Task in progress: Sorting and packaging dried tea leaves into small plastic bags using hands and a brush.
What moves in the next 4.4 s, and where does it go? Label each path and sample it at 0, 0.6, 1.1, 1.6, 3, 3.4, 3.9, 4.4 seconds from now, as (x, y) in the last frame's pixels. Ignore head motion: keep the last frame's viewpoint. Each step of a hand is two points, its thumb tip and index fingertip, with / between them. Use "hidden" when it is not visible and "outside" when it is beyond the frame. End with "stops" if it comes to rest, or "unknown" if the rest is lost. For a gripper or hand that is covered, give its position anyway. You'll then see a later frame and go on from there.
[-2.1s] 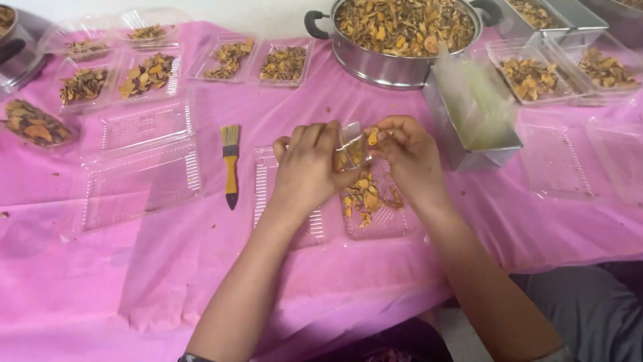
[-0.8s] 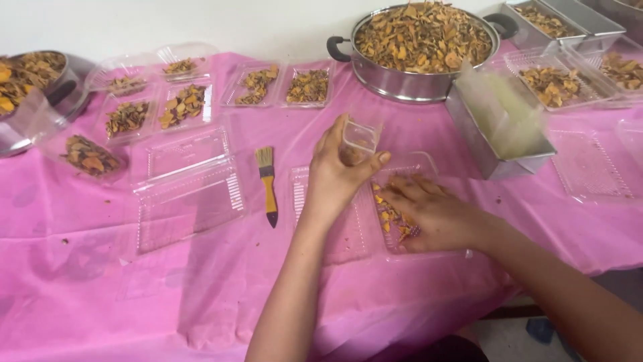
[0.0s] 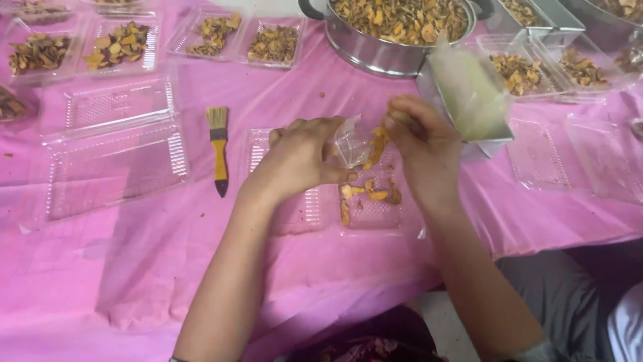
small clear plastic bag: (347, 144) (342, 138) (321, 115) (324, 130) (313, 93) (293, 90) (337, 134) (341, 125)
left hand: (353, 182)/(341, 121) (357, 173)/(334, 116) (339, 148)/(320, 103) (336, 166)/(315, 106) (339, 114)/(331, 92) (322, 99)/(307, 95) (357, 156)/(326, 99) (362, 143)/(333, 100)
right hand: (386, 124)/(390, 104) (358, 132)/(354, 105) (361, 210)/(350, 167) (347, 194)/(329, 186) unknown

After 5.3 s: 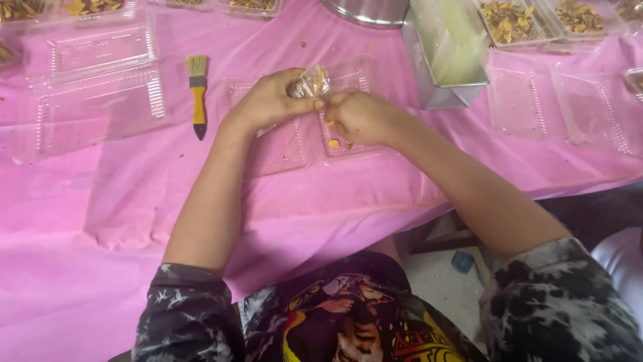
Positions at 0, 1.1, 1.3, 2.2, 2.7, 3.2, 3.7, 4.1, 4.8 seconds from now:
small clear plastic bag: (308, 84) (300, 72) (314, 82) (322, 79) (336, 80) (326, 66) (313, 52) (306, 47) (309, 53)
left hand: (326, 109)/(318, 80) (319, 100)/(305, 57) (323, 115)/(312, 59) (327, 106)/(310, 61) (323, 103)/(325, 43) (336, 95)/(326, 30) (322, 83)/(306, 0) (320, 67)/outside (321, 70)/outside
right hand: (336, 128)/(331, 127) (345, 130)/(336, 121) (352, 76)/(353, 57) (340, 50)/(326, 29) (373, 91)/(360, 75) (366, 72)/(333, 51) (347, 43)/(320, 54) (351, 33)/(311, 31) (299, 54)/(295, 59)

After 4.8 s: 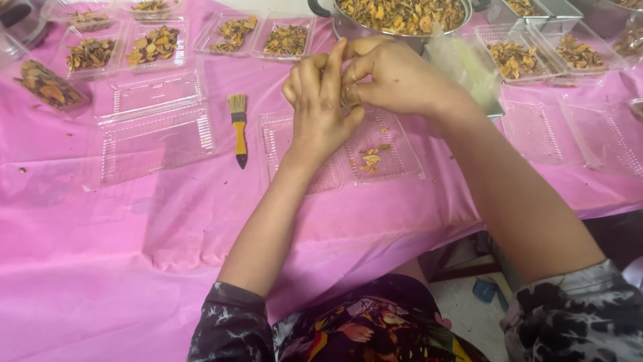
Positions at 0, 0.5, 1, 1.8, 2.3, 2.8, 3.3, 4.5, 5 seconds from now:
small clear plastic bag: (351, 90) (340, 87) (329, 89) (337, 128) (323, 111) (330, 142) (325, 139) (332, 95) (343, 110)
left hand: (357, 104)/(340, 42) (346, 109)/(328, 50) (337, 107)/(319, 49) (341, 152)/(348, 94) (335, 116)/(340, 81) (352, 135)/(355, 124) (344, 132)/(349, 121) (350, 87)/(336, 63) (366, 109)/(351, 81)
right hand: (343, 92)/(339, 96) (384, 91)/(365, 71) (382, 143)/(375, 131) (352, 109)/(340, 101) (388, 116)/(372, 109) (376, 139)/(370, 138) (346, 175)/(344, 163) (395, 155)/(376, 148) (381, 167)/(372, 169)

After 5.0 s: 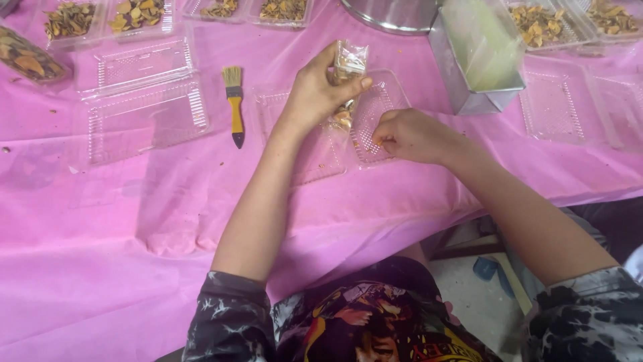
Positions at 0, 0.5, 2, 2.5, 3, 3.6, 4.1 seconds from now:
small clear plastic bag: (347, 82) (361, 87) (342, 72) (353, 81) (360, 76) stops
left hand: (372, 81)/(356, 49) (373, 110)/(357, 42) (358, 93)/(330, 30) (369, 96)/(342, 33) (382, 94)/(350, 27) stops
right hand: (386, 145)/(377, 148) (382, 62)/(367, 56) (362, 146)/(352, 144) (389, 104)/(386, 109) (418, 39)/(396, 42) (395, 153)/(420, 140) (396, 92)/(398, 103)

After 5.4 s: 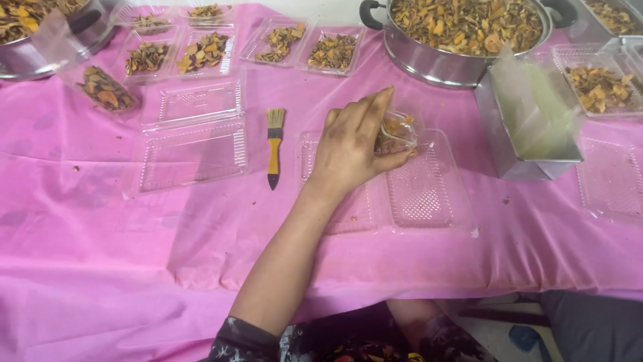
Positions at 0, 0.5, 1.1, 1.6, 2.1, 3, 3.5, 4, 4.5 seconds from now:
small clear plastic bag: (397, 132) (386, 126) (400, 127) (397, 131) (468, 210) hidden hidden hidden (452, 86)
left hand: (405, 157)/(389, 91) (406, 143)/(369, 79) (398, 136)/(378, 86) (402, 148)/(388, 90) (401, 129)/(357, 57) (382, 120)/(388, 108) (394, 126)/(399, 111) (412, 133)/(420, 119) (397, 107)/(409, 95)
right hand: (336, 334)/(336, 334) outside/(384, 358) (384, 156)/(394, 124) (383, 157)/(392, 136) (506, 156)/(505, 175) (577, 202)/(587, 211) outside outside (430, 79)/(480, 104)

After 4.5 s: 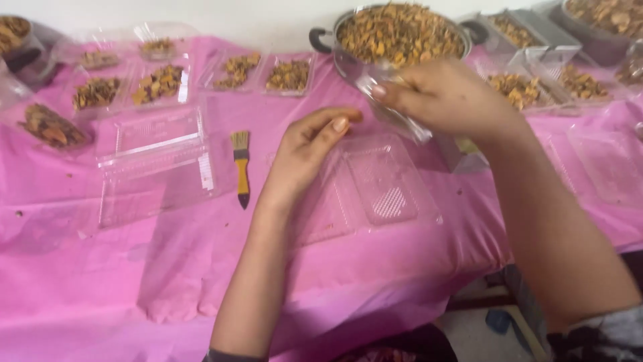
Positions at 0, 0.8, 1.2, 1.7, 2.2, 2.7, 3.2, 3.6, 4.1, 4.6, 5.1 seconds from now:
small clear plastic bag: (394, 103) (324, 128) (338, 150) (349, 156) (372, 156) (397, 83) (402, 84) stops
clear plastic clamshell tray: (355, 189) (355, 189) (355, 189) (355, 189) (355, 189) (355, 189) (355, 189) (355, 189) (355, 189) (355, 192) (159, 160)
clear plastic clamshell tray: (156, 161) (156, 161) (156, 161) (156, 161) (156, 161) (156, 161) (156, 161) (156, 161) (130, 183) (123, 179) (123, 179)
left hand: (349, 125)/(358, 113) (311, 103)/(311, 102) (333, 114)/(331, 116) (347, 124)/(345, 123) (366, 135)/(349, 136) (350, 134)/(327, 96) (259, 110)/(226, 82) (195, 222)/(171, 185) (129, 260)/(139, 245) (260, 171)/(265, 153) (16, 228)/(2, 195)
right hand: (375, 98)/(419, 115) (349, 96)/(349, 91) (348, 113)/(347, 108) (348, 128)/(347, 116) (392, 115)/(380, 113) (418, 65)/(416, 64) (427, 45)/(416, 24) (359, 169)/(351, 137) (382, 167)/(375, 145) (411, 156)/(401, 125) (203, 51)/(203, 29)

